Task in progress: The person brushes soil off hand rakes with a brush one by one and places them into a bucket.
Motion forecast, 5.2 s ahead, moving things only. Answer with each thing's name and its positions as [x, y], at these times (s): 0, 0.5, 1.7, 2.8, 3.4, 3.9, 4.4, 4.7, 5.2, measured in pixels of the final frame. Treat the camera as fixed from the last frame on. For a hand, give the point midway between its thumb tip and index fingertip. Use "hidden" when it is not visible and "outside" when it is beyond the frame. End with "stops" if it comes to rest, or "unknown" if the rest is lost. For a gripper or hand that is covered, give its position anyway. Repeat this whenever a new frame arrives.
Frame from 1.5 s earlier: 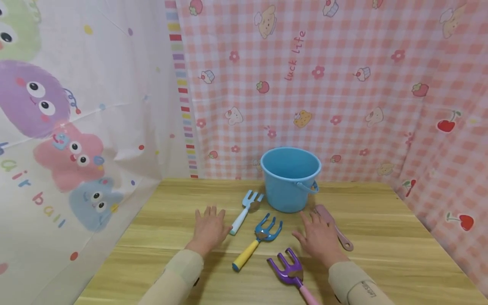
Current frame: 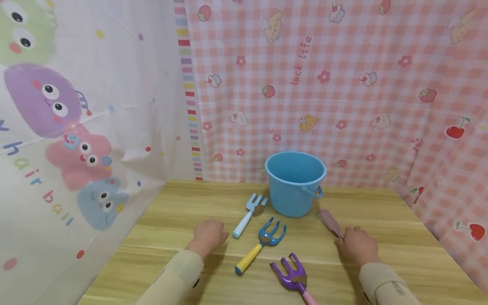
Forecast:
purple hand rake with pink handle: [300, 286] [300, 286] [300, 286] [297, 281] [296, 277] [292, 273] [287, 273] [289, 272] [286, 267]
left hand: [223, 231] [223, 233] [258, 250] [314, 302] [302, 294] [295, 275] [289, 283] [286, 281] [277, 268]

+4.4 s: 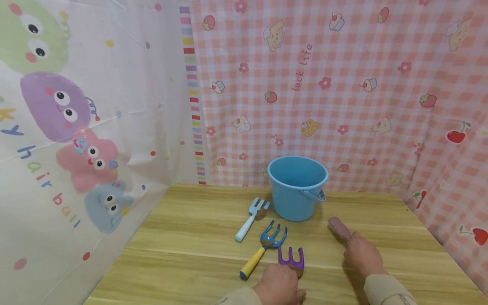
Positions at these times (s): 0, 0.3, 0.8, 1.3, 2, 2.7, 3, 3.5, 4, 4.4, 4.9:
pink cleaning brush: [346, 235] [344, 235] [343, 236] [339, 235] [327, 232] [310, 238] [299, 238] [301, 239] [307, 235] [306, 242] [307, 237]
purple hand rake with pink handle: [290, 276] [291, 276] [289, 270] [284, 260] [276, 247] stops
left hand: [292, 286] [289, 284] [280, 271] [275, 258] [267, 249] stops
right hand: [347, 242] [346, 243] [344, 243] [338, 239] [325, 233] [306, 238] [299, 242] [300, 243] [304, 240] [304, 246] [304, 241]

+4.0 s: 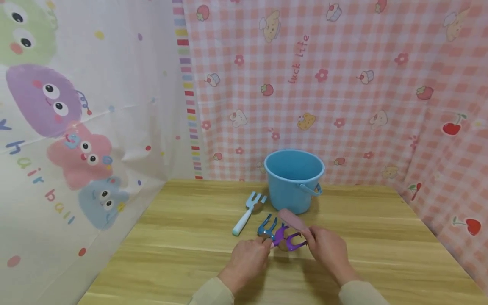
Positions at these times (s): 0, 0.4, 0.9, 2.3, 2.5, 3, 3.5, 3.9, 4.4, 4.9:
pink cleaning brush: [303, 229] [302, 235] [304, 230] [306, 235] [296, 239] [304, 238] [299, 242] [307, 240] [300, 243] [309, 242]
right hand: [300, 234] [300, 239] [300, 234] [303, 240] [299, 241] [302, 243] [297, 245] [303, 244] [298, 246] [306, 247]

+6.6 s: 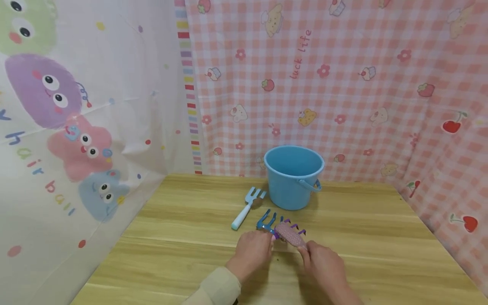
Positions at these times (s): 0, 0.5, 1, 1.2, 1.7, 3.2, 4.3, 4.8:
pink cleaning brush: [300, 244] [313, 234] [301, 231] [301, 227] [297, 222] [296, 217] [302, 222] [293, 223]
purple hand rake with pink handle: [274, 236] [272, 233] [273, 231] [273, 228] [273, 224] [273, 216] [273, 221] [267, 220]
left hand: [267, 240] [265, 235] [265, 233] [266, 231] [267, 229] [267, 220] [268, 225] [263, 225]
right hand: [302, 246] [310, 237] [299, 234] [300, 231] [297, 226] [294, 221] [300, 225] [292, 227]

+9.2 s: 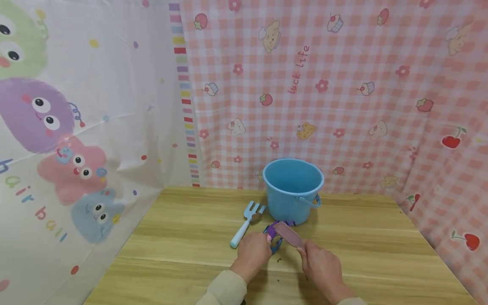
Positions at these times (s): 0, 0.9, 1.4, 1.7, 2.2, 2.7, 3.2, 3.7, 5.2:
pink cleaning brush: [300, 244] [305, 245] [300, 247] [304, 247] [305, 244] [313, 243] [302, 241] [306, 239] [306, 241]
right hand: [300, 248] [305, 248] [300, 250] [303, 250] [303, 247] [310, 247] [300, 245] [302, 243] [305, 244]

